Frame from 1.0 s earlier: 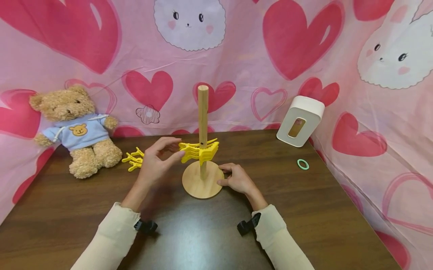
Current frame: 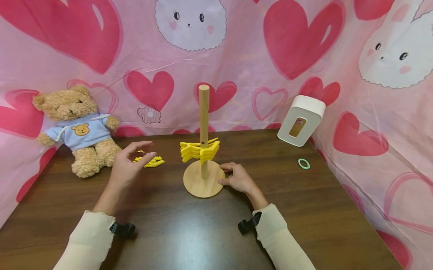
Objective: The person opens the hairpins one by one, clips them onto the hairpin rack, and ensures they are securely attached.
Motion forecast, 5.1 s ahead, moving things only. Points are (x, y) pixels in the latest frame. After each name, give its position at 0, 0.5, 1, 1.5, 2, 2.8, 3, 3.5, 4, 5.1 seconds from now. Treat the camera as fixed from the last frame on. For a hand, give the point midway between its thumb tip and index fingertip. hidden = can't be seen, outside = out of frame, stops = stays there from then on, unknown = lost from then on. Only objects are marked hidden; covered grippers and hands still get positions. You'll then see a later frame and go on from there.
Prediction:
yellow hair clip: (150, 165) (150, 165) (150, 165) (150, 165) (149, 165) (151, 166) (154, 163) (158, 155) (163, 149) (172, 139)
left hand: (150, 148) (133, 151) (132, 160) (134, 163) (135, 166) (138, 169) (140, 166) (142, 157) (145, 150) (151, 142)

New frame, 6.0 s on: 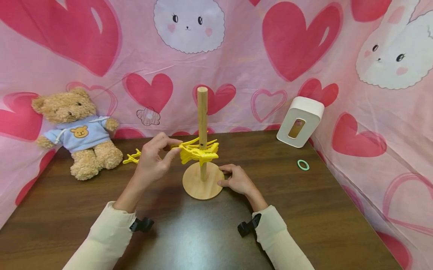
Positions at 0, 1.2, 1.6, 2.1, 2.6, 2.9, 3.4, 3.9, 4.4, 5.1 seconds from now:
left hand: (179, 148) (185, 147) (184, 147) (185, 149) (187, 147) (186, 146) (185, 145) (170, 142) (161, 144) (147, 150)

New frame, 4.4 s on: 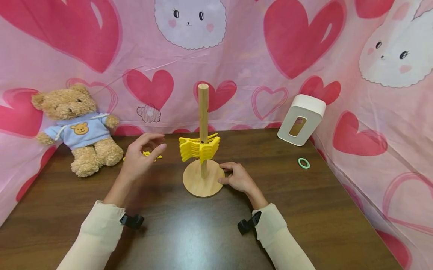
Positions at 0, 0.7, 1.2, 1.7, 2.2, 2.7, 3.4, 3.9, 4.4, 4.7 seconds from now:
yellow hair clip: (139, 157) (139, 157) (139, 157) (139, 157) (145, 160) (147, 161) (150, 161) (146, 149) (151, 142) (154, 138)
left hand: (162, 142) (148, 148) (143, 153) (142, 154) (137, 158) (139, 165) (142, 163) (140, 154) (145, 147) (149, 145)

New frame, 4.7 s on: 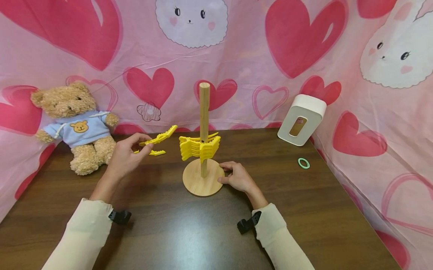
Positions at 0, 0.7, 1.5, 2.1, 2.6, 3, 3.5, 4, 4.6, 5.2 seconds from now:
yellow hair clip: (160, 138) (166, 134) (178, 137) (194, 139) (199, 138) stops
left hand: (149, 143) (154, 136) (163, 146) (176, 147) (182, 143) (182, 144) (187, 144) (189, 143) (189, 139) (179, 141)

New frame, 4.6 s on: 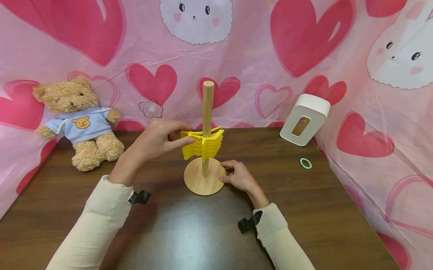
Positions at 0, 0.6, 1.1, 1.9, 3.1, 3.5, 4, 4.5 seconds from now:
yellow hair clip: (158, 151) (158, 151) (158, 151) (158, 151) (156, 151) (157, 149) (159, 149) (164, 144)
left hand: (192, 138) (181, 139) (167, 138) (149, 139) (143, 151) (146, 153) (147, 151) (151, 144)

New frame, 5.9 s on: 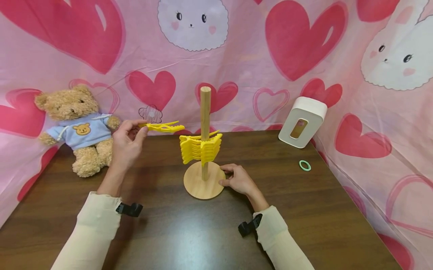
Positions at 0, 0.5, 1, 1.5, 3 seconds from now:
yellow hair clip: (165, 128) (167, 126) (186, 134) (199, 137) hidden
left hand: (146, 125) (146, 118) (164, 125) (176, 130) unknown

